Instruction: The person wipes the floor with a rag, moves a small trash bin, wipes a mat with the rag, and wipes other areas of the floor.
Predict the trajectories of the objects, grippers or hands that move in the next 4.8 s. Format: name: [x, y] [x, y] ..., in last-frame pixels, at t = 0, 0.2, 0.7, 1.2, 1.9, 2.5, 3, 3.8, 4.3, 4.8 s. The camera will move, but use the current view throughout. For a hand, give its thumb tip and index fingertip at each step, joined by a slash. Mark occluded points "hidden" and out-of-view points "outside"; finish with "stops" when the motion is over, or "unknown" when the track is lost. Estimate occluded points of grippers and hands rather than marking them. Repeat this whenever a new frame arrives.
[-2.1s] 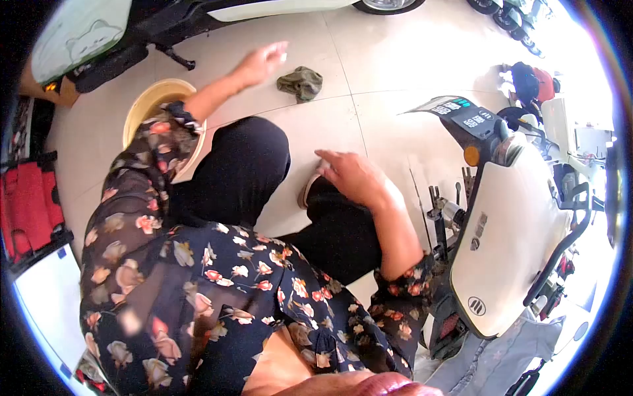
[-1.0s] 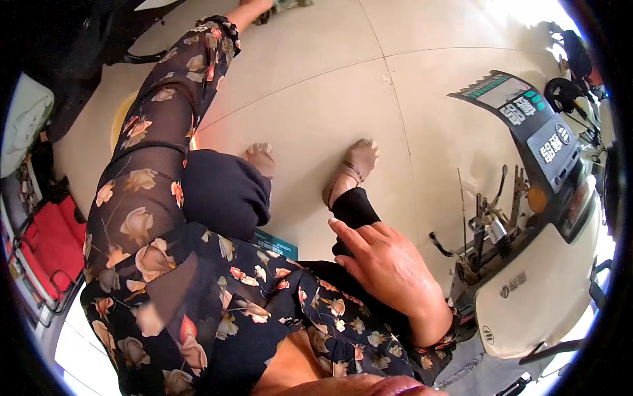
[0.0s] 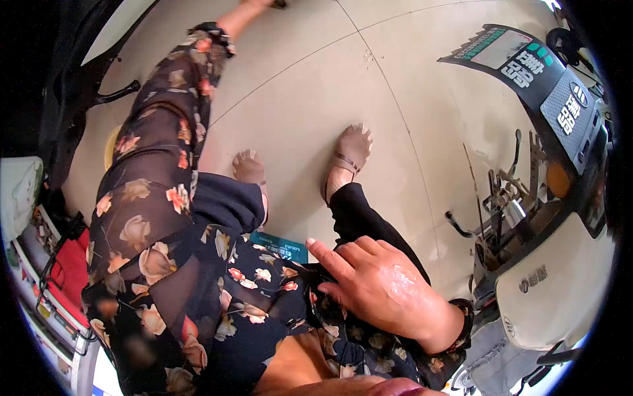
olive green rag: [280, 4] outside outside hidden hidden [416, 24] outside [374, 43] [368, 27] [457, 72]
left hand: outside outside [301, 8]/outside outside outside [413, 4]/outside outside outside outside outside
right hand: [329, 284]/[321, 242] [320, 299]/[310, 256] [270, 206]/[254, 183] [394, 65]/[406, 58] [415, 40]/[443, 42] [421, 52]/[447, 51] [445, 65]/[470, 67] [436, 62]/[462, 64] [358, 32]/[364, 9] [469, 75]/[473, 72]

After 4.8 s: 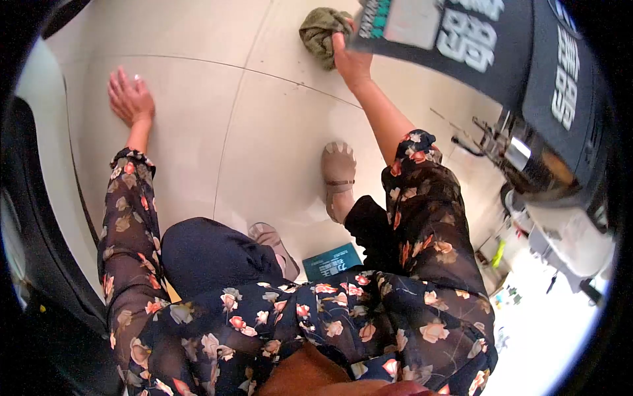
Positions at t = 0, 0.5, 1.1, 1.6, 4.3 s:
olive green rag: [324, 35] [404, 30] [286, 19] hidden hidden
left hand: [136, 76]/[119, 67] [128, 92]/[112, 85] [126, 89]/[111, 82] [99, 104]/[85, 99] unknown
right hand: [334, 33]/[340, 23] [386, 25]/[418, 23] [302, 34]/[315, 16] outside unknown

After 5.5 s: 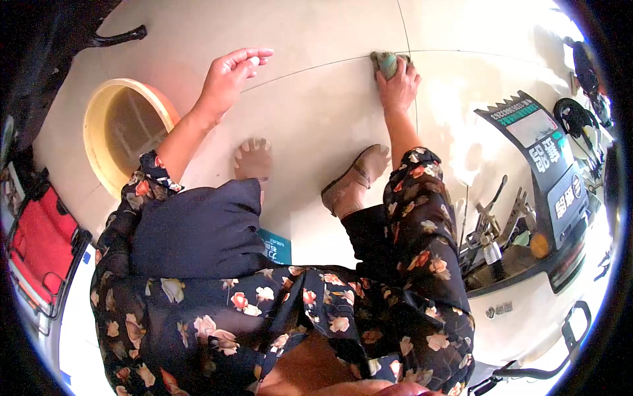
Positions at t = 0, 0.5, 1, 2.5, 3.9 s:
olive green rag: [388, 64] [366, 98] [375, 115] [522, 186] [467, 281]
left hand: [252, 60]/[268, 54] [247, 60]/[264, 56] [213, 92]/[229, 82] [433, 220]/[473, 205] [207, 286]/[204, 285]
right hand: [377, 72]/[396, 56] [355, 102]/[374, 101] [396, 98]/[371, 98] [540, 173]/[511, 161] [476, 272]/[465, 270]

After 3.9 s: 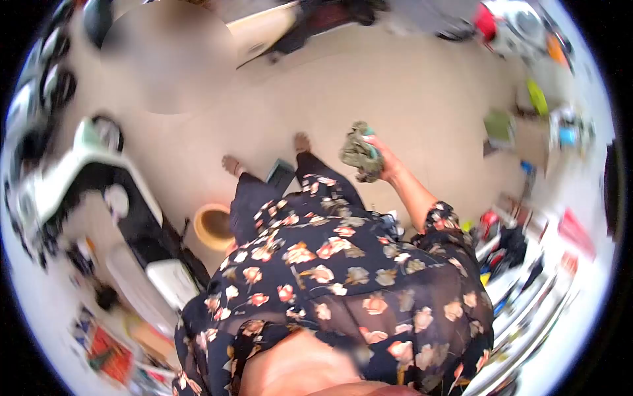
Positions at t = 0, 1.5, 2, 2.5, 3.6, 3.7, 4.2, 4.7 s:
olive green rag: [361, 151] [448, 189] [457, 170] [473, 173] [500, 175] [499, 172] [492, 177] [475, 191]
left hand: [238, 235]/[240, 235] [254, 138]/[258, 136] [223, 153]/[228, 154] [255, 128]/[260, 124] [269, 140]/[274, 140] [271, 139]/[276, 140] [271, 146]/[277, 144] [268, 148]/[273, 146]
right hand: [368, 135]/[353, 141] [462, 192]/[457, 183] [474, 172]/[467, 163] [490, 172]/[483, 164] [514, 186]/[506, 185] [512, 185]/[503, 186] [514, 191]/[507, 189] [494, 205]/[488, 201]

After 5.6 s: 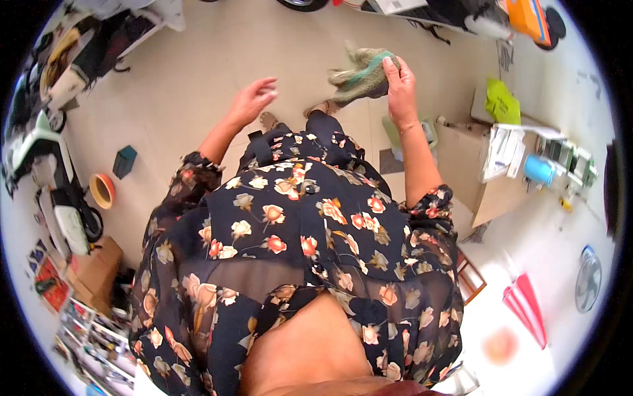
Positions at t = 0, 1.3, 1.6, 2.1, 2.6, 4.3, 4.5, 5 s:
olive green rag: [361, 75] [360, 64] [329, 49] [397, 8] outside [471, 31] [479, 76] [460, 18]
left hand: [276, 92]/[277, 80] [329, 72]/[328, 64] [323, 47]/[318, 39] [384, 18]/[375, 15] outside [483, 48]/[492, 42] [460, 84]/[474, 86] [455, 28]/[463, 23]
right hand: [390, 61]/[381, 59] [390, 47]/[383, 46] [403, 86]/[397, 90] [453, 126]/[446, 125] [437, 121]/[431, 121] [449, 145]/[442, 144] [447, 137]/[442, 135] [514, 193]/[500, 190]

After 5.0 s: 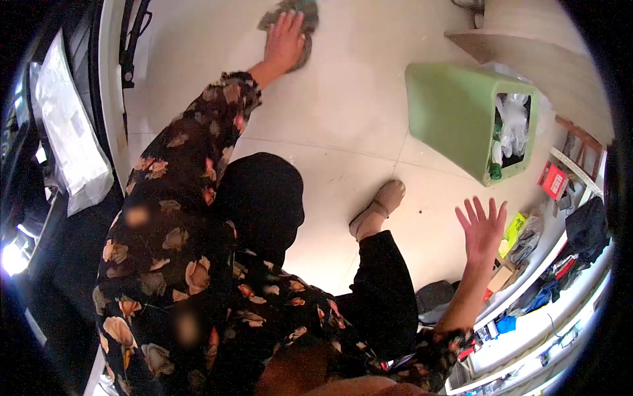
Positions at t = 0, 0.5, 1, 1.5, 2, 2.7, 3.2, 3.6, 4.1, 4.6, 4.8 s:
olive green rag: [296, 23] [372, 7] [422, 70] [415, 69] [406, 73] stops
light green trash bin: [473, 119] [473, 119] [491, 169] [497, 172] [478, 166] [513, 180] [526, 189] [523, 185] [515, 179] [486, 167] [478, 169]
left hand: [307, 35]/[308, 20] [383, 13]/outside [409, 85]/[428, 78] [400, 78]/[417, 67] [417, 102]/[409, 110] [484, 128]/[481, 109] [492, 146]/[512, 128] [491, 146]/[511, 128] [494, 149]/[510, 126] [459, 118]/[449, 103] [437, 125]/[424, 123]
right hand: [504, 205]/[488, 195] [493, 177]/[484, 167] [483, 228]/[483, 220] [483, 205]/[477, 200] [484, 210]/[482, 204] [489, 209]/[508, 207] [488, 209]/[504, 209] [484, 209]/[502, 209] [484, 203]/[489, 195] [483, 215]/[485, 211] [484, 225]/[485, 219]

